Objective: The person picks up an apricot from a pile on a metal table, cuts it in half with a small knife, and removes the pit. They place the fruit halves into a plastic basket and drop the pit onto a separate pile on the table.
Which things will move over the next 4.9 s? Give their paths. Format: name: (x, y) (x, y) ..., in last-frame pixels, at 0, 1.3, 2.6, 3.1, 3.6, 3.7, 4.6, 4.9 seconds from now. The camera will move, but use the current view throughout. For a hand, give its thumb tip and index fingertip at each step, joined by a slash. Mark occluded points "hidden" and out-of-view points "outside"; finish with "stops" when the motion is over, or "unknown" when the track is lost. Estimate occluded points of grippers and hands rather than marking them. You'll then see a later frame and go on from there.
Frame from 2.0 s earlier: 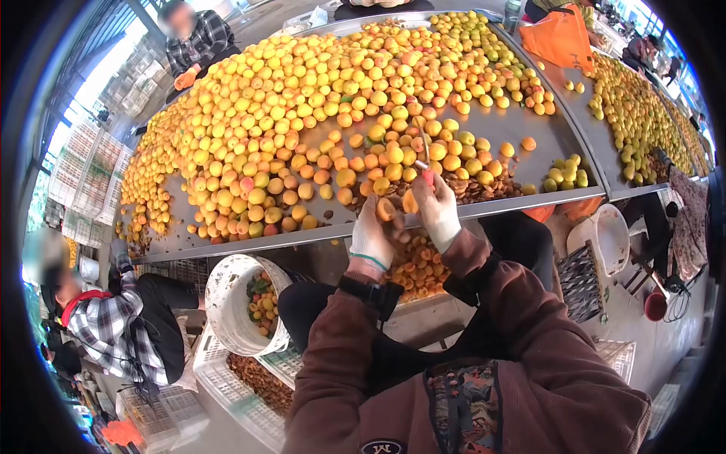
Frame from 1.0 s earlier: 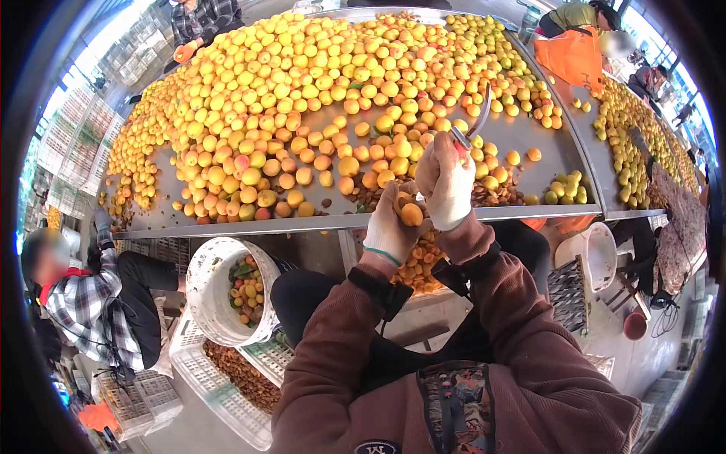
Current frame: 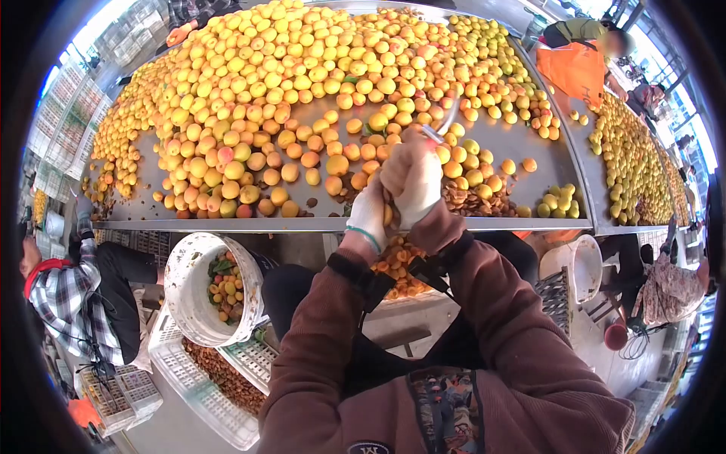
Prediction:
small curved knife with red handle: (434, 135) (419, 199) (403, 204) (394, 217) (405, 202) (397, 203) (407, 208) (400, 207)
orange apricot: hidden (399, 207) (383, 201) (373, 199) (394, 188) (386, 185) (391, 187) (384, 192)
left hand: (379, 172)/(392, 184) (380, 188)/(408, 201) (374, 188)/(377, 197) (352, 181)/(377, 193) (387, 180)/(396, 181) (392, 182)/(387, 170) (390, 190)/(394, 177) (369, 186)/(388, 179)
right hand: (410, 132)/(412, 159) (417, 214)/(419, 203) (404, 215)/(413, 213) (391, 229)/(394, 235) (402, 216)/(402, 208) (399, 216)/(402, 215) (400, 221)/(407, 221) (394, 221)/(400, 216)

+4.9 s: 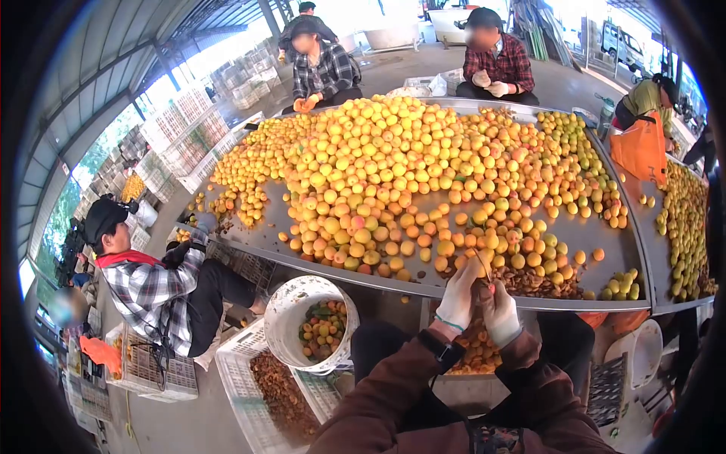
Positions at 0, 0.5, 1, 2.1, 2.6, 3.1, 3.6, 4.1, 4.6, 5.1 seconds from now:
small curved knife with red handle: (489, 280) (479, 285) (502, 267) (466, 250) (474, 268) (494, 274) (508, 277) (502, 279) (485, 288) (534, 257)
orange apricot: (480, 267) (472, 270) (478, 277) (443, 281) (455, 290) (476, 294) (486, 297) (484, 299) hidden hidden
left hand: (471, 261)/(483, 259) (468, 264)/(479, 263) (472, 271)/(484, 275) (445, 275)/(451, 272) (450, 276)/(461, 273) (477, 288)/(478, 287) (480, 284)/(484, 285) (483, 290)/(487, 286) (489, 292)/(492, 286) (500, 325)/(499, 321)
right hand: (484, 290)/(488, 288) (476, 292)/(482, 285) (495, 276)/(499, 282) (456, 257)/(451, 258) (461, 279)/(465, 276) (484, 286)/(486, 281) (499, 288)/(492, 286) (493, 293)/(502, 284) (487, 310)/(501, 297) (533, 274)/(539, 272)

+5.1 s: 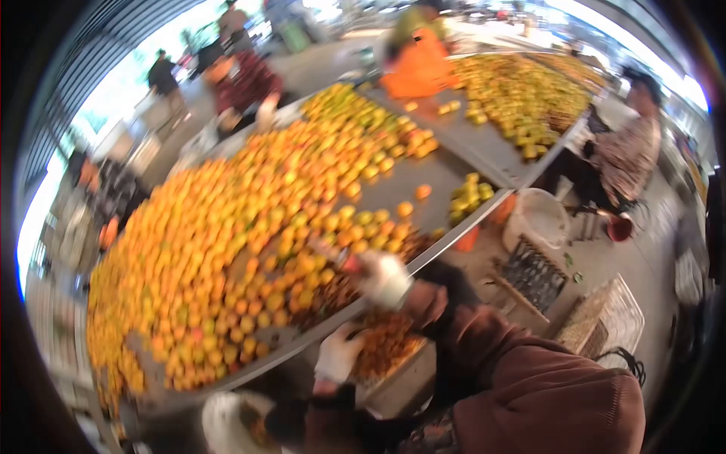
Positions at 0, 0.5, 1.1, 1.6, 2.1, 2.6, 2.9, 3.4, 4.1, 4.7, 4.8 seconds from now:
small curved knife with red handle: (343, 260) (304, 232) (307, 307) (321, 298) (322, 286) (305, 306) (320, 298) (320, 285) (300, 316) stops
orange-red apricot: hidden hidden hidden (312, 320) (288, 324) (291, 322) (302, 321) (290, 327) (283, 324) (290, 323) (293, 322)
left hand: (365, 335)/(364, 330) (369, 331)/(362, 322) (304, 309)/(308, 301) (310, 321)/(309, 309) (279, 325)/(285, 315) (293, 324)/(294, 314) (301, 320)/(300, 311) (277, 326)/(291, 320) (264, 329)/(284, 316) (278, 326)/(292, 314) (280, 325)/(294, 314)
right hand: (354, 274)/(359, 268) (322, 247)/(319, 237) (326, 321)/(318, 300) (322, 319)/(312, 308) (321, 308)/(317, 305) (303, 326)/(307, 313) (317, 316)/(320, 310) (317, 300)/(318, 300) (303, 328)/(307, 328) stops

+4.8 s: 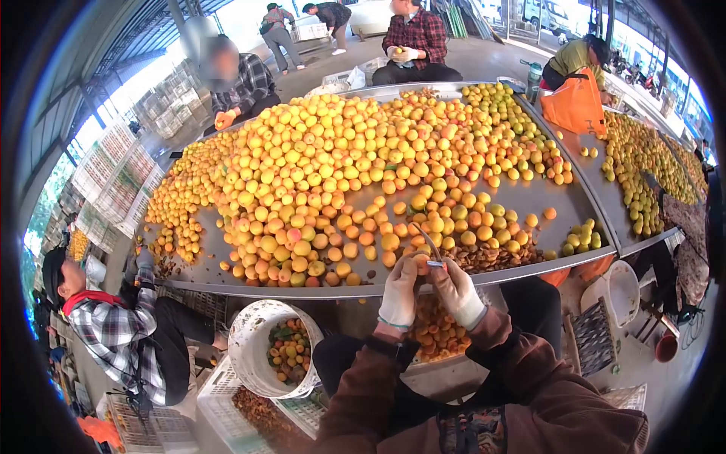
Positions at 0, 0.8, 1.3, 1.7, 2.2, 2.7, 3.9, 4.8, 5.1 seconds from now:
small curved knife with red handle: (437, 262) (433, 264) (443, 261) (431, 272) (426, 275) (425, 275) (427, 275) (428, 267) (424, 266)
orange-red apricot: (420, 263) (418, 264) (413, 258) (408, 258) (405, 258) (406, 260) (416, 263) (415, 252) (408, 254)
left hand: (408, 261)/(423, 258) (423, 260)/(415, 255) (406, 255)/(415, 253) (406, 257)/(411, 254) (392, 256)/(407, 257) (392, 257)/(410, 253) (413, 273)/(411, 257) (413, 251)/(416, 242) (414, 250)/(416, 246)
right hand: (436, 270)/(429, 272) (433, 272)/(440, 270) (442, 270)/(441, 272) (431, 281)/(429, 283) (423, 284)/(423, 284) (423, 283)/(424, 279) (424, 284)/(430, 273) (428, 277)/(430, 268) (420, 275)/(422, 259)

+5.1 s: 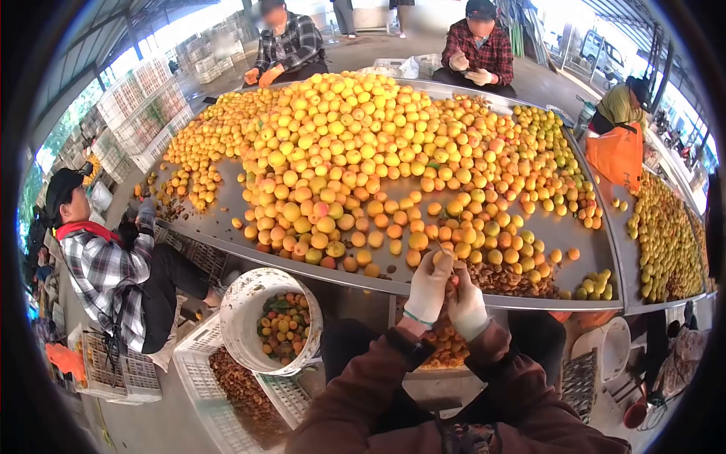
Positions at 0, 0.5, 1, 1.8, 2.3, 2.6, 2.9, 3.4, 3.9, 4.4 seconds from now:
small curved knife with red handle: (454, 276) (452, 279) (453, 284) (495, 279) (476, 283) (495, 269) (485, 275) (534, 251) (534, 254) (504, 252)
orange-red apricot: (444, 260) (446, 268) (448, 272) (481, 280) (470, 288) (463, 293) (461, 294) (466, 310) (467, 310) hidden
left hand: (452, 258)/(452, 254) (433, 254)/(453, 269) (434, 259)/(455, 266) (478, 282)/(477, 272) (461, 283)/(472, 286) (467, 290)/(466, 276) (445, 268)/(467, 274) (463, 276)/(479, 294) (474, 292)/(479, 285) (450, 266)/(462, 262)
right hand: (448, 285)/(453, 268) (445, 287)/(458, 278) (451, 293)/(460, 283) (492, 289)/(492, 289) (473, 294)/(481, 291) (489, 274)/(485, 275) (483, 283)/(483, 287) (517, 245)/(510, 267) (510, 249)/(508, 271) (484, 245)/(483, 270)

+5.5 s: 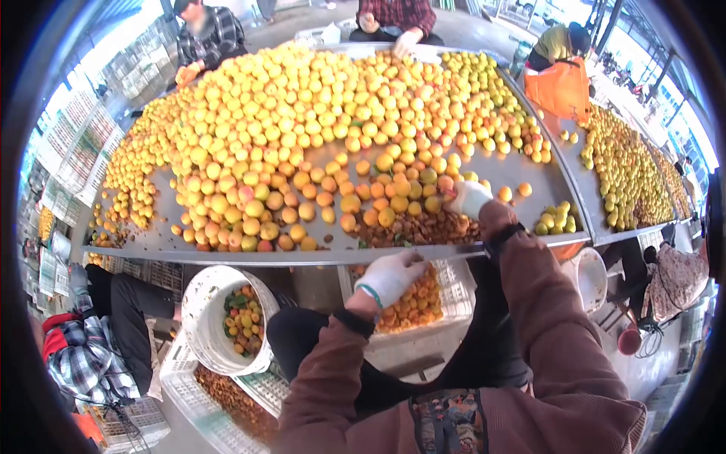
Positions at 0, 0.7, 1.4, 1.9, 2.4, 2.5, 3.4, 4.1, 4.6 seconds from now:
small curved knife with red handle: (447, 195) (453, 237) (483, 320) (467, 325) (463, 282) (453, 258) (417, 236) (413, 239) (419, 233)
yellow apricot: hidden (400, 247) (461, 313) (457, 315) (464, 273) (444, 247) (410, 220) (408, 223) (406, 213)
left hand: (422, 263)/(417, 256) (389, 238)/(409, 244) (434, 316)/(470, 298) (433, 319)/(467, 305) (460, 276)/(464, 262) (448, 252)/(445, 233) (400, 213)/(414, 215) (396, 214)/(413, 217) (409, 217)/(406, 203)
right hand: (447, 198)/(457, 189) (455, 249)/(439, 258) (484, 340)/(463, 325) (466, 348)/(460, 315) (460, 299)/(454, 289) (449, 276)/(444, 270) (415, 241)/(415, 244) (411, 247)/(417, 244) (416, 244)/(420, 238)

